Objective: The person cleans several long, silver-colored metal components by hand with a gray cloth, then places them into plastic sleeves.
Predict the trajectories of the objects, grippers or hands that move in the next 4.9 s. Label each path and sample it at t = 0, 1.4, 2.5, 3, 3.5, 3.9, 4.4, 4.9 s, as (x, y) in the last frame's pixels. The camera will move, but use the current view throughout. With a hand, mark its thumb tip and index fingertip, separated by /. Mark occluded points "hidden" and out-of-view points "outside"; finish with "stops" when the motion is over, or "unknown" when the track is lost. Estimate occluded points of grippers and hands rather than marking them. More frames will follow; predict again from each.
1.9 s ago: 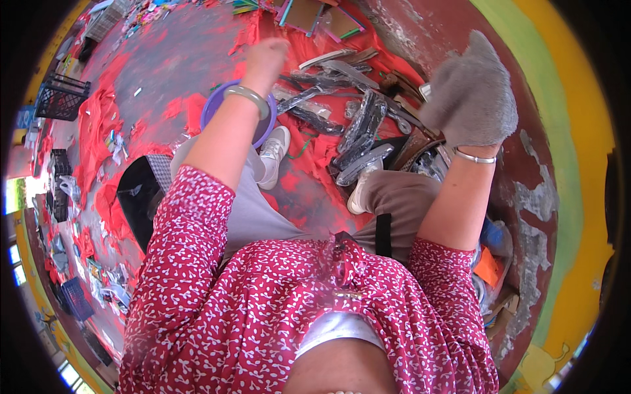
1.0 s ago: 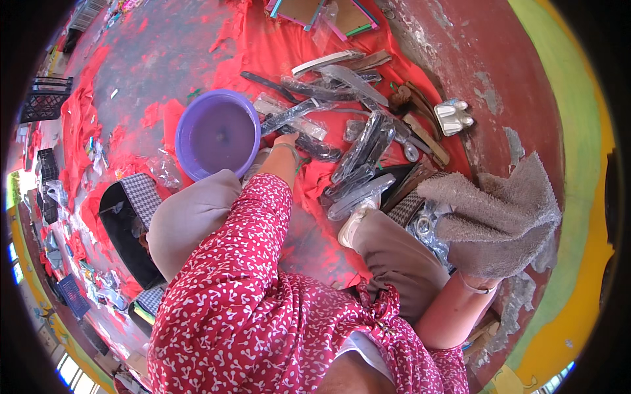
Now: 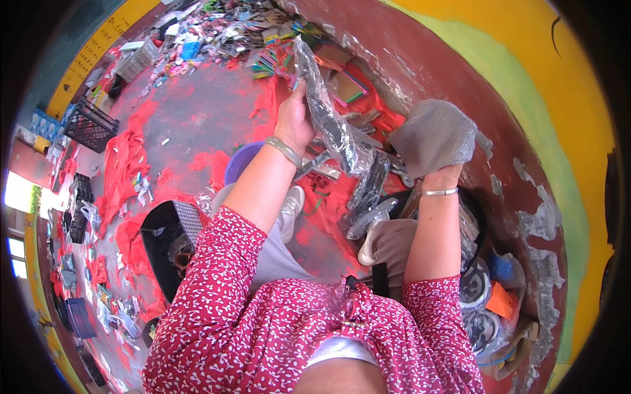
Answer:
gray cloth: (436, 136) (353, 126) (391, 124) (410, 125) (407, 122) (402, 139) (398, 129) (436, 131)
long dark component in clear plastic sleeve: (327, 113) (309, 93) (373, 140) (377, 155) (377, 152) (358, 114) (366, 114) (377, 148)
left hand: (306, 83)/(321, 84) (291, 73)/(310, 70) (369, 154)/(377, 141) (370, 173)/(369, 167) (366, 168)/(367, 161) (360, 141)/(369, 130) (371, 133)/(376, 132) (375, 160)/(375, 164)
right hand: (417, 124)/(425, 116) (339, 122)/(339, 110) (382, 114)/(384, 109) (428, 113)/(421, 111) (442, 115)/(426, 108) (392, 105)/(375, 96) (387, 111)/(373, 105) (432, 110)/(422, 106)

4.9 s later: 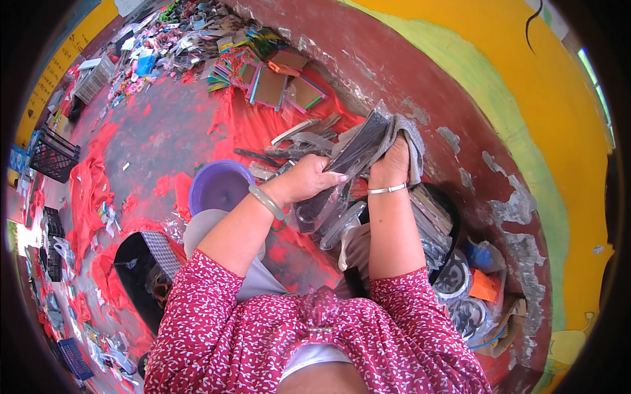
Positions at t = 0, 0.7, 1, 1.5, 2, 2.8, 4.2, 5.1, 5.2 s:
gray cloth: (406, 140) (357, 139) (337, 139) (379, 136) (372, 130) (359, 131) (320, 159) (319, 171) (320, 176)
long dark component in clear plastic sleeve: (345, 165) (312, 127) (334, 161) (342, 172) (340, 170) (333, 148) (300, 150) (274, 139) (267, 140)
left hand: (344, 177)/(343, 181) (327, 144)/(328, 139) (339, 170)/(345, 155) (343, 182)/(335, 182) (341, 176)/(338, 173) (331, 156)/(331, 150) (286, 101)/(290, 108) (246, 93)/(242, 83) (236, 91)/(233, 83)
right hand: (401, 118)/(390, 114) (359, 127)/(345, 115) (337, 137)/(343, 125) (387, 122)/(378, 119) (375, 120)/(370, 115) (355, 116)/(348, 108) (294, 155)/(285, 124) (301, 177)/(294, 153) (301, 183)/(296, 159)

